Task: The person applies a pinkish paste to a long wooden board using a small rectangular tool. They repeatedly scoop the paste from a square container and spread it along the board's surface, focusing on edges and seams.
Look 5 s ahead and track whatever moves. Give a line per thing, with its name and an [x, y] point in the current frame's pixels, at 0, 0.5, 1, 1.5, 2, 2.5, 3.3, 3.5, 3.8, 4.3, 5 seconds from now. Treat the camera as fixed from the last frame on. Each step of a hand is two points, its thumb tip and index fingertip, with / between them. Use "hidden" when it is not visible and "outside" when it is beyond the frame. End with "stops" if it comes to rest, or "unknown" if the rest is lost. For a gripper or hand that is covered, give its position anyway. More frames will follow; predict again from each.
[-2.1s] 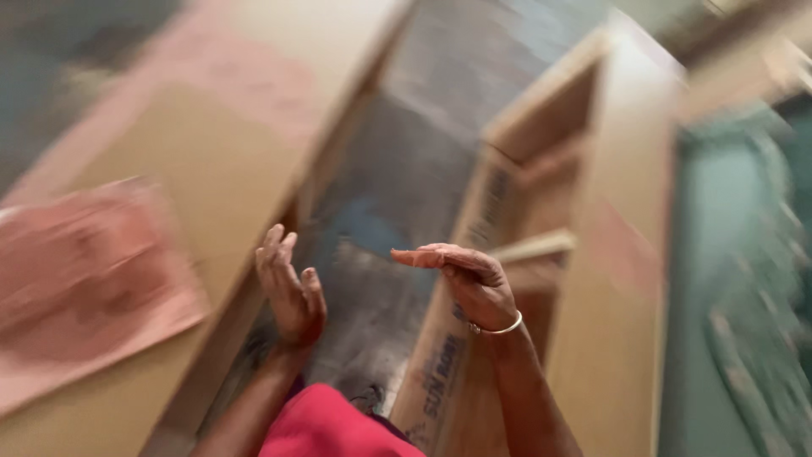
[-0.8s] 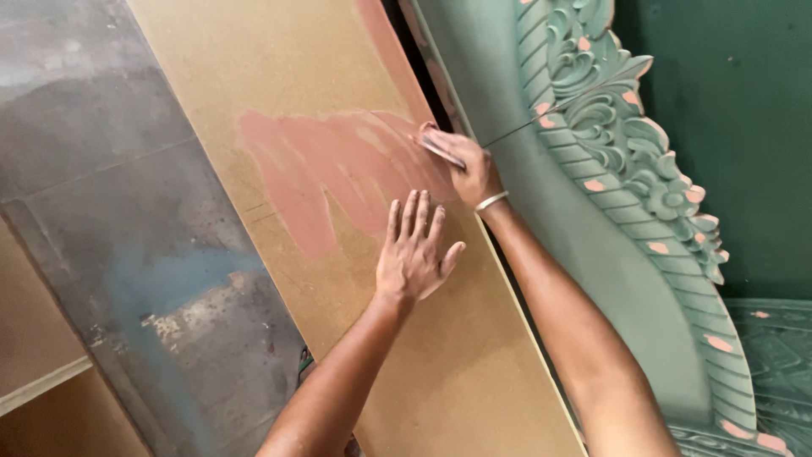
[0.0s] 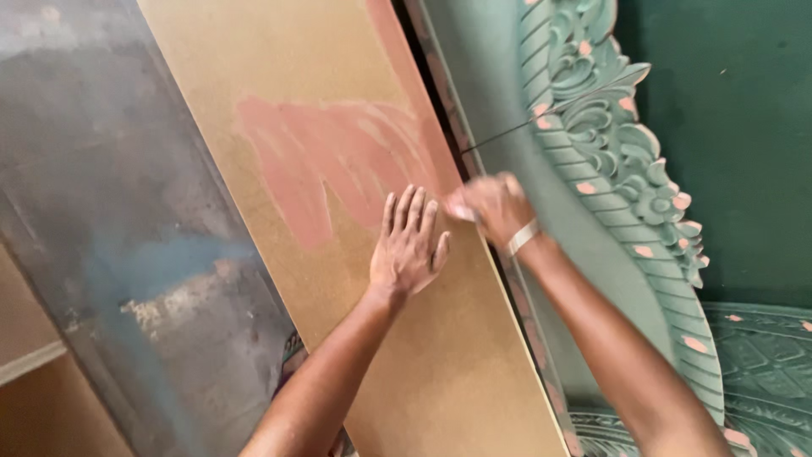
small rectangular putty scraper: [459, 208] [465, 175] [447, 171] [499, 219] [486, 261] [497, 235] [513, 289] [526, 324] [496, 294] [565, 387] [558, 399]
left hand: [445, 238]/[430, 202] [444, 236]/[429, 201] [439, 240]/[427, 201] [437, 239]/[426, 202] [438, 241]/[427, 203] [440, 240]/[429, 205] [472, 352]/[469, 317] [478, 354]/[469, 315] [480, 352]/[470, 311] [487, 368]/[490, 334] [488, 364]/[486, 331]
right hand: [468, 210]/[453, 208] [477, 202]/[467, 188] [445, 174]/[446, 172] [500, 232]/[490, 212] [507, 274]/[490, 244] [509, 244]/[486, 226] [522, 302]/[516, 285] [537, 334]/[526, 313] [497, 296]/[491, 291] [567, 387]/[556, 372] [570, 407]/[563, 388]

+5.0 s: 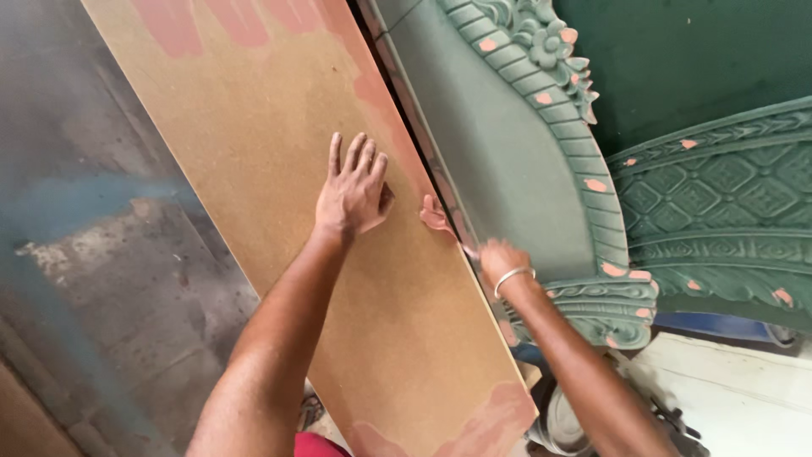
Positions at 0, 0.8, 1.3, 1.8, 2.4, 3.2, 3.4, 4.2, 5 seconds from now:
small rectangular putty scraper: [471, 253] [490, 276] [488, 292] [472, 303] [499, 312] [547, 420] [535, 356] [552, 441] [537, 370]
left hand: [385, 192]/[379, 156] [430, 299]/[421, 268] [442, 305]/[429, 276] [443, 306]/[431, 277] [470, 367]/[460, 340] [466, 365]/[455, 344] [471, 369]/[457, 346] [478, 375]/[464, 347] [479, 367]/[464, 340]
right hand: [481, 256]/[476, 243] [492, 278]/[481, 263] [499, 308]/[492, 286] [474, 308]/[468, 299] [509, 323]/[502, 310] [558, 416]/[537, 417] [538, 360]/[525, 352] [547, 440]/[543, 435] [549, 372]/[541, 361]

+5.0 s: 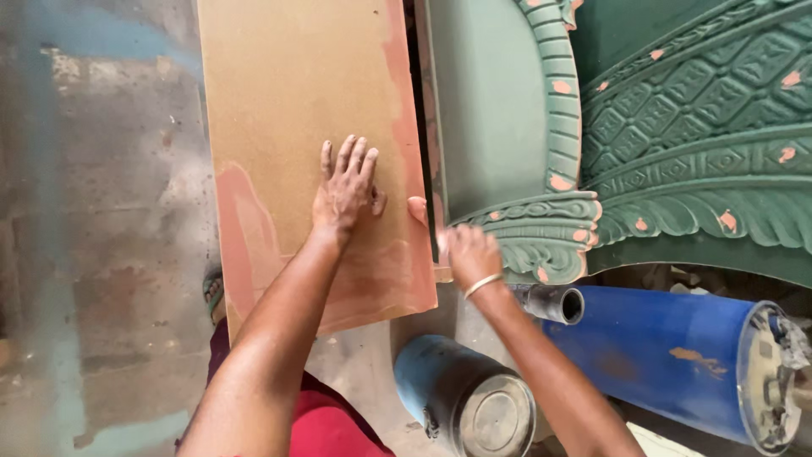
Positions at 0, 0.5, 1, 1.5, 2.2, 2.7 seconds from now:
small rectangular putty scraper: [443, 241] [429, 306] [474, 275] [400, 191] [379, 83] [338, 49]
left hand: [380, 196]/[372, 152] [371, 189]/[368, 149] [391, 239]/[391, 238] [366, 186]/[378, 183] [354, 65]/[374, 64] [318, 25]/[341, 34]
right hand: [454, 247]/[450, 233] [437, 305]/[421, 296] [478, 283]/[475, 256] [465, 213]/[485, 170] [442, 115]/[447, 96] [411, 86]/[415, 69]

